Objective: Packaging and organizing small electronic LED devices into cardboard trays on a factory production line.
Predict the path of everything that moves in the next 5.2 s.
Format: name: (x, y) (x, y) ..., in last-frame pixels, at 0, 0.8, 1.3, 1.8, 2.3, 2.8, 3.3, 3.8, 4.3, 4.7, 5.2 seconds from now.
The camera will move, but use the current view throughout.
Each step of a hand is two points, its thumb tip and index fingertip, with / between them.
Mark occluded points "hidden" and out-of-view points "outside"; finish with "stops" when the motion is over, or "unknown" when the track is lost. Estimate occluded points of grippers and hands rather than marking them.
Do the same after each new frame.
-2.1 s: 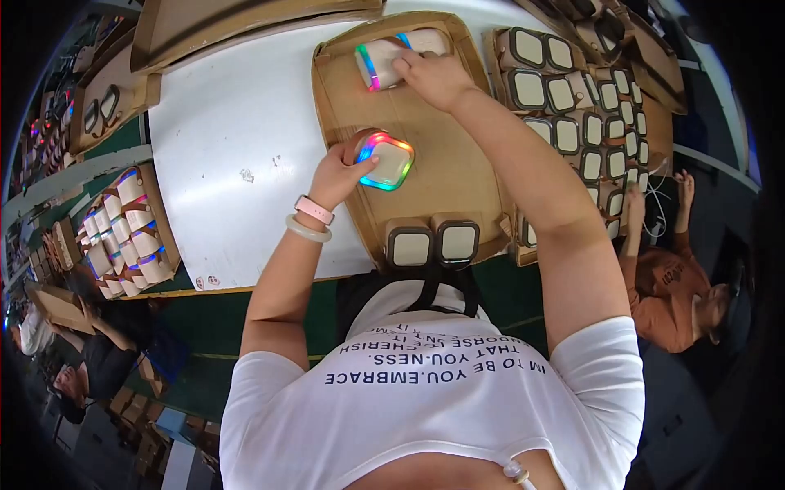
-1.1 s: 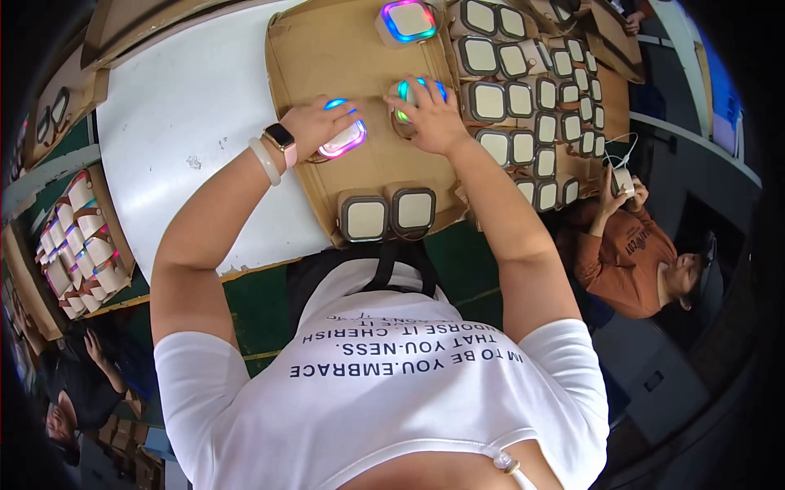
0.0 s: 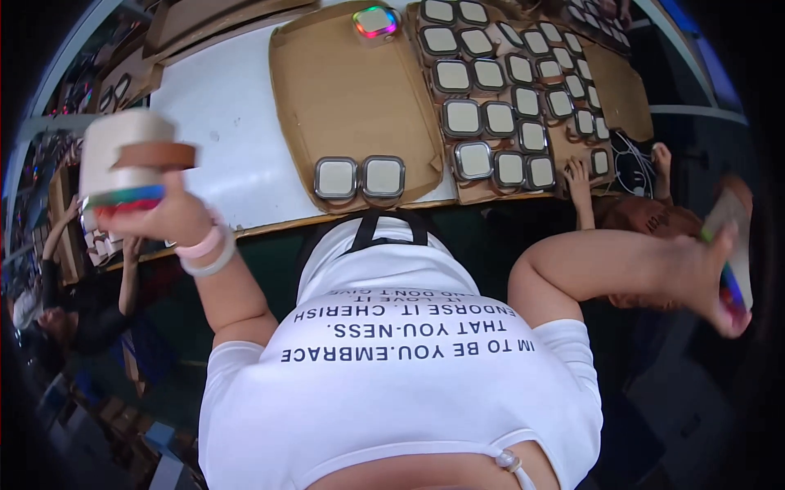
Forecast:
cream LED speaker with brown strap: (129, 165) (279, 130) (321, 118) (324, 123) (324, 131) stops
cream LED speaker with brown strap: (729, 251) (427, 143) (426, 154) (424, 153) (426, 162) (426, 162) stops
cream LED speaker with brown strap: (375, 22) (375, 22) (375, 22) (375, 22) (375, 22) (387, 38) (386, 78) (387, 114) (613, 136) (351, 137) (387, 133)
cardboard tray of glowing speakers in crosswise rows: (156, 174) (156, 174) (156, 174) (156, 174) (156, 174) (156, 174) (156, 174) (156, 174) (156, 174) (156, 174) (173, 178)
left hand: (183, 146)/(105, 182) (294, 138)/(242, 122) (333, 137)/(295, 106) (330, 146)/(310, 110) (353, 121)/(326, 78) (395, 40)/(382, 26) (382, 81)/(380, 85) (383, 154)/(374, 149) (318, 199)/(310, 190) (309, 242)/(295, 232) (164, 243)/(151, 246)
right hand: (706, 183)/(740, 253) (421, 148)/(439, 116) (422, 165)/(420, 138) (432, 171)/(416, 149) (423, 182)/(403, 159) (420, 186)/(402, 162) (422, 140)/(449, 102) (397, 133)/(415, 76) (623, 201)/(675, 164) (380, 148)/(382, 79) (399, 150)/(375, 110)

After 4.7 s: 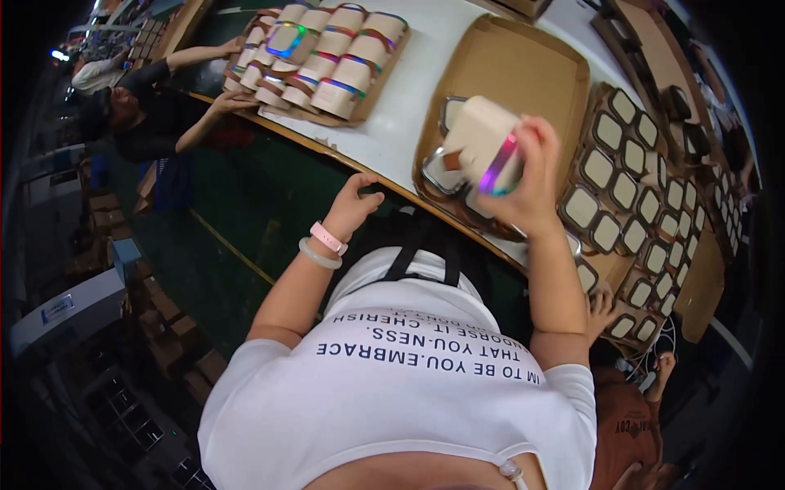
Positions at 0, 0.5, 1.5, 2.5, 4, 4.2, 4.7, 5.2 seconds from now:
cream LED speaker with brown strap: (487, 145) (506, 163) (497, 160) stops
cardboard tray of glowing speakers in crosswise rows: (319, 61) (306, 60) (303, 57) (346, 59) (346, 24) stops
left hand: (381, 197)/(376, 180) (259, 106)/(247, 100) (239, 111)/(240, 110) (386, 178)/(392, 191) (239, 62)/(242, 57) (258, 5)/outside outside (225, 8)/(224, 10)
right hand: (499, 171)/(544, 121) (506, 184)/(512, 138) (393, 134)/(430, 114) (410, 137)/(408, 117) (267, 71)/(265, 65) (295, 92)/(301, 81) (288, 39)/(289, 29) outside

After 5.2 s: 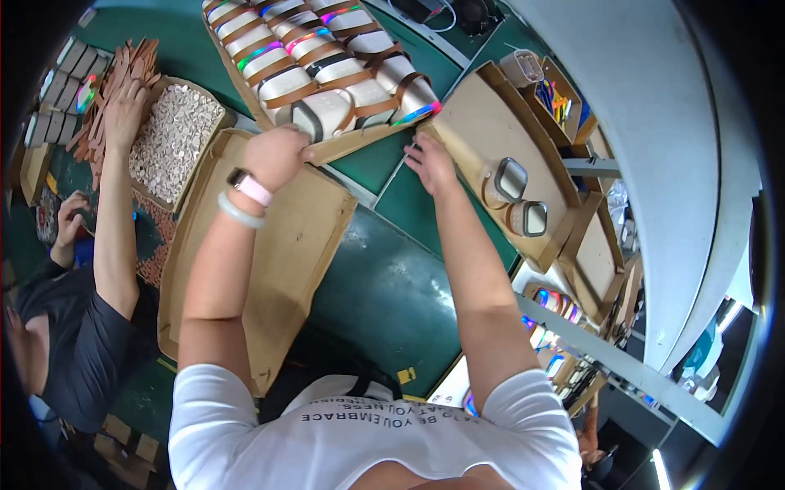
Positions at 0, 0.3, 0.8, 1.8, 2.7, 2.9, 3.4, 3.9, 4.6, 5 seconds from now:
cardboard tray of speakers in three long rows: (316, 64) (307, 74) (308, 75) (382, 211) (422, 309) (423, 315) (412, 301) (412, 314) (435, 351) (433, 352)
left hand: (309, 148)/(300, 146) (278, 169)/(271, 165) (295, 171)/(286, 170) (326, 318)/(312, 294) (335, 308)/(316, 295) (344, 320)/(347, 308) (346, 314)/(347, 315) (344, 317)/(350, 297) (397, 367)/(394, 337) (389, 371)/(388, 346)
right hand: (416, 137)/(417, 130) (412, 130)/(406, 123) (387, 134)/(375, 125) (448, 292)/(457, 273) (441, 376)/(453, 361) (435, 369)/(442, 355) (504, 323)/(507, 313) (466, 310)/(465, 300) (469, 347)/(468, 336) (471, 351)/(471, 339)

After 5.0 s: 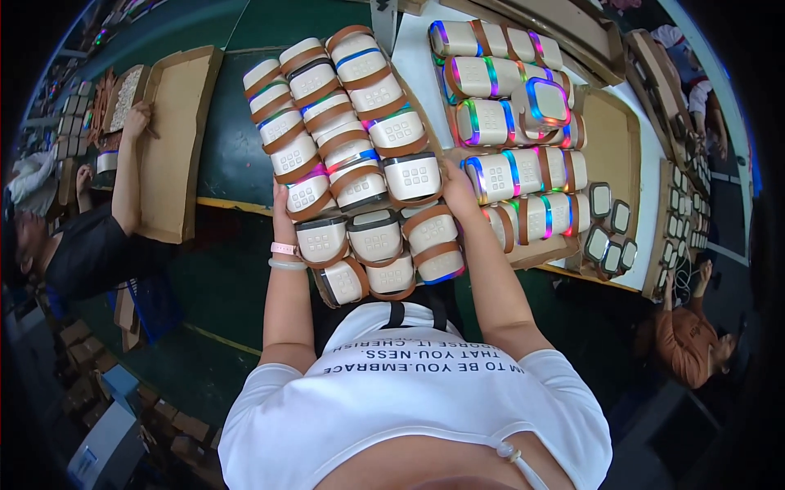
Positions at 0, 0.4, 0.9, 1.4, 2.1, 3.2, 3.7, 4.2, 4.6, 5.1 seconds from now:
cardboard tray of glowing speakers in crosswise rows: (513, 141) (513, 141) (513, 141) (513, 141) (513, 141) (513, 141) (513, 165) (518, 166) (475, 160) (478, 155)
cardboard tray of speakers in three long rows: (352, 165) (354, 168) (350, 160) (351, 169) (350, 162) (324, 119) (330, 130) stops
cream LED speaker with brown strap: (545, 103) (545, 103) (545, 103) (545, 103) (545, 103) (545, 103) (545, 103) (545, 103) (545, 103) (502, 88)
left hand: (282, 186)/(285, 169) (282, 185)/(286, 169) (280, 193)/(293, 180) (280, 198)/(294, 181) (280, 181)/(287, 164) (252, 115)/(253, 114) (457, 218)/(447, 218) (451, 223)/(445, 222) (391, 180)/(385, 181) (476, 104)/(482, 58)
right hand: (439, 172)/(431, 159) (435, 158)/(436, 139) (429, 143)/(427, 143) (436, 156)/(434, 152) (439, 166)/(437, 164) (429, 140)/(430, 124) (574, 260)/(581, 251) (572, 274)/(595, 259) (516, 277)/(528, 244) (541, 255)/(541, 226)

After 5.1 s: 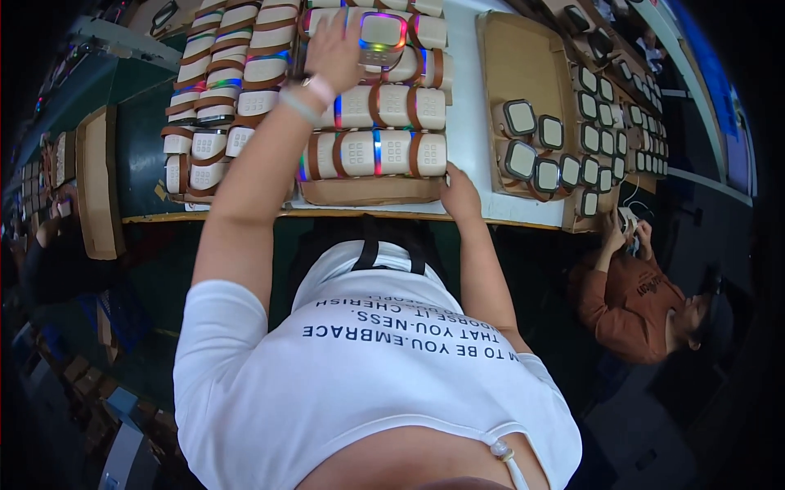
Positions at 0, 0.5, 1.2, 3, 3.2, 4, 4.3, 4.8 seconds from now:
cream LED speaker with brown strap: (380, 37) (376, 61) (329, 132) (86, 268) (306, 147) (504, 80) (516, 86) (516, 86)
cream LED speaker with brown strap: (427, 154) (427, 154) (440, 124) (712, 197) (639, 218) (566, 118) (569, 144) (567, 155)
left hand: (359, 55)/(357, 13) (381, 83)/(360, 41) (290, 149)/(310, 118) (103, 265)/(110, 197) (272, 172)/(210, 136) (500, 94)/(507, 60) (489, 140)/(490, 100) (297, 158)/(267, 164)
right hand: (447, 185)/(446, 158) (418, 196)/(403, 169) (474, 118)/(477, 127) (700, 198)/(706, 182) (688, 298)/(715, 260) (559, 125)/(565, 103) (560, 148)/(563, 126) (558, 155)/(553, 128)

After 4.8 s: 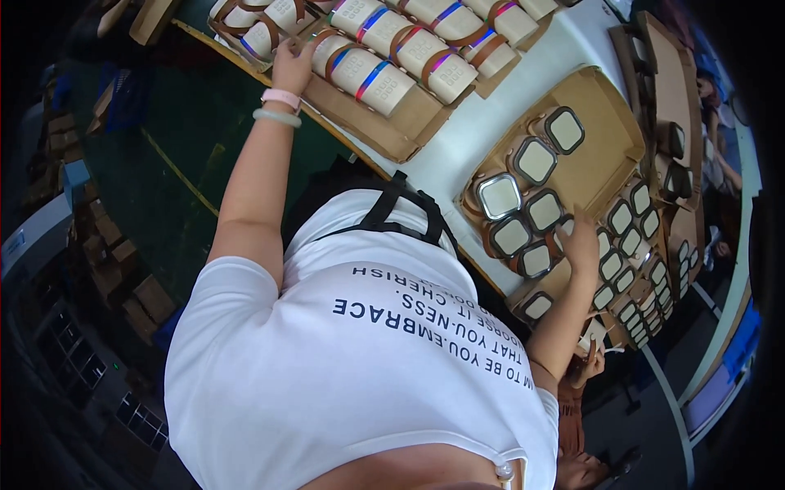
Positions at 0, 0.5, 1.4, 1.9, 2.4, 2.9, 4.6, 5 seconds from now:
cream LED speaker with brown strap: (385, 89) (390, 89) (412, 121) (402, 123) (426, 124) (460, 189) (598, 201) (600, 200)
cream LED speaker with brown strap: (353, 70) (353, 70) (353, 70) (370, 71) (414, 7) (424, 14) (578, 179) (579, 163)
left hand: (316, 47)/(293, 38) (324, 47)/(324, 44) (391, 148)/(399, 144) (376, 91)/(394, 91) (390, 5)/outside (408, 22)/outside (538, 179)/(579, 139) (560, 166)/(594, 150)
right hand: (556, 225)/(572, 199) (394, 101)/(386, 73) (426, 160)/(423, 132) (387, 142)/(388, 103) (418, 143)/(449, 102) (470, 207)/(477, 177) (578, 197)/(618, 205) (583, 201)/(618, 198)

